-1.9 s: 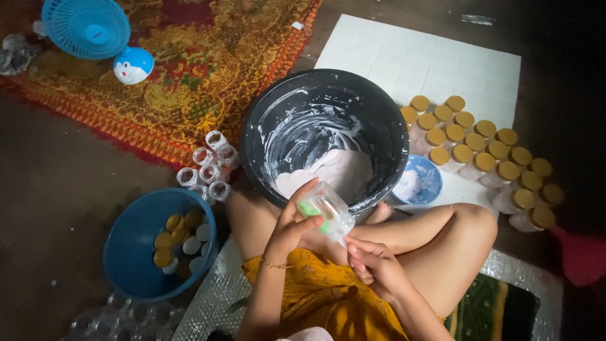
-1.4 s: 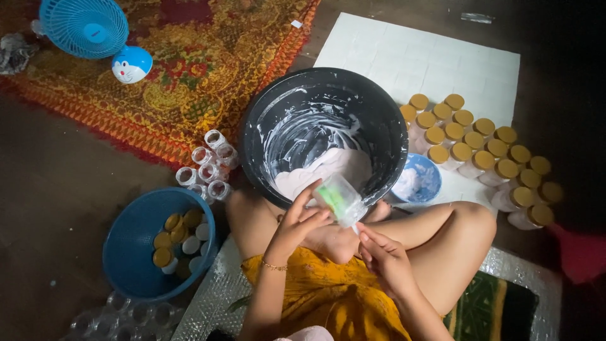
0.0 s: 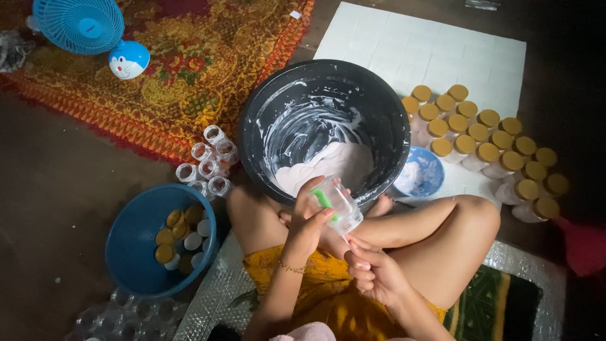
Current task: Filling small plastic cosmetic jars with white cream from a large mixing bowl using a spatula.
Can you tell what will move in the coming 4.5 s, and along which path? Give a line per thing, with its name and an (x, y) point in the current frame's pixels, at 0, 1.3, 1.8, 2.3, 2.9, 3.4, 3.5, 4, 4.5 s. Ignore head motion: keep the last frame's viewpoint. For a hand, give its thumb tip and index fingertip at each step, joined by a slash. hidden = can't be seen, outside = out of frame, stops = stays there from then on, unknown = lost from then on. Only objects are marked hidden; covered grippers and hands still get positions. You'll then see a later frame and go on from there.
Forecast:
green spatula with white handle: (334, 217) (341, 217) (341, 217) (338, 204) (334, 208) (323, 206) (319, 208) (324, 202) (326, 210)
clear plastic jar: (336, 205) (334, 208) (338, 204) (274, 181) (283, 188) (299, 192) (300, 193) (305, 192) (315, 194)
left hand: (333, 217)/(322, 178) (323, 216)/(326, 177) (328, 216)/(315, 189) (257, 185)/(267, 174) (266, 187)/(276, 177) (284, 191)/(290, 176) (280, 190)/(290, 178) (291, 193)/(288, 174) (302, 195)/(300, 174)
right hand: (358, 249)/(347, 236) (366, 250)/(349, 234) (368, 250)/(350, 238) (362, 229)/(351, 215) (365, 232)/(354, 213) (354, 243)/(341, 212) (360, 253)/(336, 220) (356, 237)/(343, 212) (355, 235)/(342, 224)

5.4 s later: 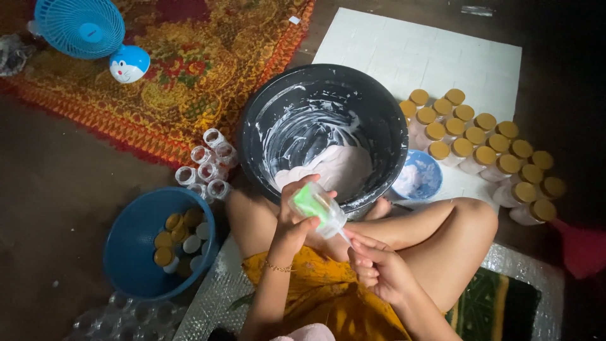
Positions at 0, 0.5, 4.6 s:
green spatula with white handle: (327, 219) (333, 211) (397, 192)
clear plastic jar: (318, 209) (327, 197) hidden
right hand: (359, 246)/(344, 231) (359, 237)/(346, 226) (455, 163)/(459, 157)

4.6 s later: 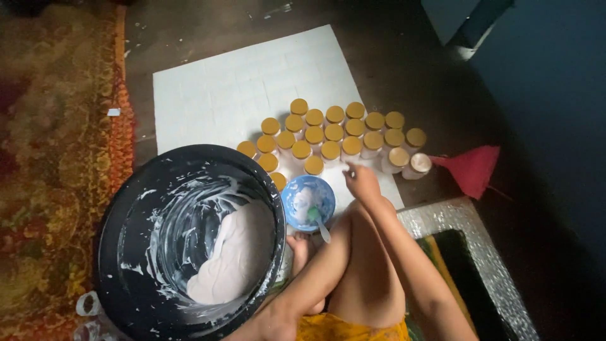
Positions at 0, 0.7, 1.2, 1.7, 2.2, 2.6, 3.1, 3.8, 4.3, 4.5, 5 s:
clear plastic jar: (349, 153) (349, 157) (327, 176) (228, 281) (229, 335) (229, 298) outside outside outside outside outside
gold jar lid: (352, 145) (352, 148) (339, 169) (242, 274) (225, 305) (209, 334) outside outside outside outside hidden
right hand: (343, 178)/(343, 169) (347, 167)/(348, 147) (328, 171)/(334, 164) (225, 264)/(239, 257) outside (223, 340)/(206, 324) outside outside outside outside outside

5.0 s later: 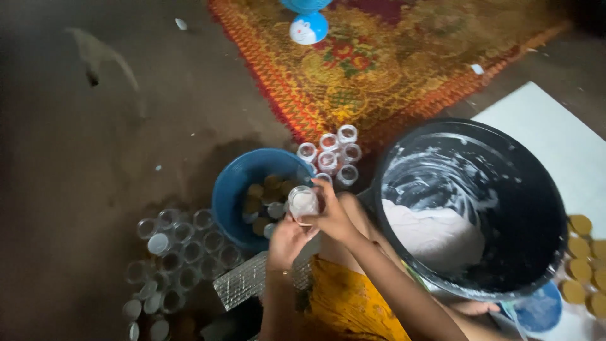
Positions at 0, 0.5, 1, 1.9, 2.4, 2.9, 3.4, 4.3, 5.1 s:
green spatula with white handle: (526, 299) (526, 299) (491, 304) (511, 314) (536, 300) (477, 249) (460, 239) (446, 241) (447, 243)
clear plastic jar: (304, 206) (352, 236) (365, 234) (367, 230) (403, 214) (444, 213) (433, 213) (428, 217) (436, 217)
left hand: (301, 216)/(295, 205) (342, 220)/(361, 219) (358, 222)/(371, 218) (360, 219)/(372, 216) (396, 192)/(413, 198) (443, 200)/(449, 201) (441, 195)/(438, 200) (430, 205)/(426, 204) (448, 209)/(439, 201)
right hand: (301, 222)/(310, 181) (458, 287)/(458, 271) (481, 313)/(490, 320) (513, 331)/(507, 317) outside/(517, 325) (485, 300)/(494, 270) (470, 278)/(459, 259) (462, 274)/(454, 256) (452, 262)/(450, 252)

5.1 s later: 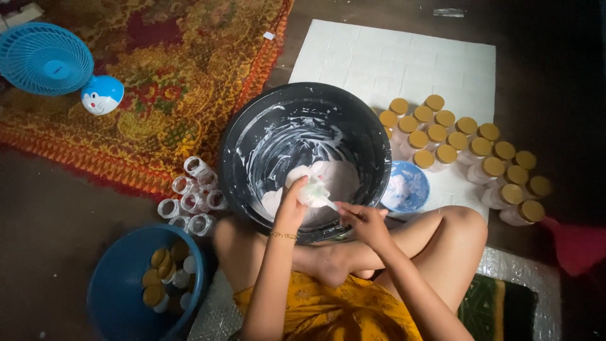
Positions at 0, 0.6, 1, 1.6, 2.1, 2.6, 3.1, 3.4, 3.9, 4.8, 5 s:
green spatula with white handle: (328, 202) (338, 209) (338, 209) (331, 202) (322, 211) (336, 214) (337, 211) (331, 202) (329, 203) (330, 201) (326, 198)
clear plastic jar: (308, 187) (283, 190) (282, 190) (310, 195) (307, 191) (279, 188) (287, 186) (293, 189) (302, 189) (298, 187) (309, 194)
left hand: (309, 175)/(303, 171) (274, 186)/(273, 186) (270, 187)/(273, 187) (296, 194)/(296, 185) (303, 177)/(303, 175) (269, 182)/(273, 182) (274, 181)/(280, 181) (285, 181)/(287, 184) (292, 183)/(291, 182) (287, 185)/(290, 181) (296, 192)/(295, 181)
right hand: (341, 213)/(337, 205) (366, 235)/(352, 217) (366, 237)/(352, 217) (351, 223)/(336, 204) (333, 221)/(328, 214) (362, 234)/(348, 220) (365, 235)/(351, 218) (358, 220)/(341, 207) (354, 224)/(339, 209) (359, 228)/(344, 209) (347, 221)/(333, 203)

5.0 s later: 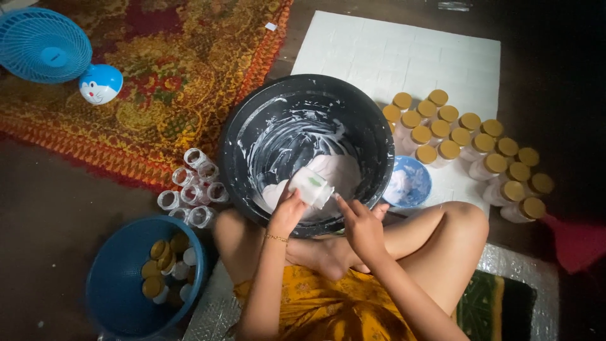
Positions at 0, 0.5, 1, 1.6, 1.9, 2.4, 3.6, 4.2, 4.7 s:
green spatula with white handle: (328, 191) (320, 207) (336, 205) (333, 207) (325, 196) (331, 205) (324, 200) (329, 201) (342, 205)
clear plastic jar: (311, 188) (306, 188) (285, 179) (287, 181) (296, 183) (295, 182) (311, 183) (305, 183) (283, 176)
left hand: (297, 185)/(297, 174) (296, 175)/(294, 174) (271, 181)/(274, 179) (276, 176)/(278, 174) (287, 181)/(286, 180) (286, 176)/(283, 179) (298, 187)/(295, 173) (297, 181)/(289, 179) (274, 176)/(270, 179)
right hand: (348, 215)/(335, 197) (328, 217)/(325, 220) (358, 226)/(347, 214) (364, 233)/(350, 216) (352, 221)/(337, 205) (366, 226)/(349, 213) (336, 214)/(330, 210) (345, 218)/(341, 208) (370, 230)/(357, 217)

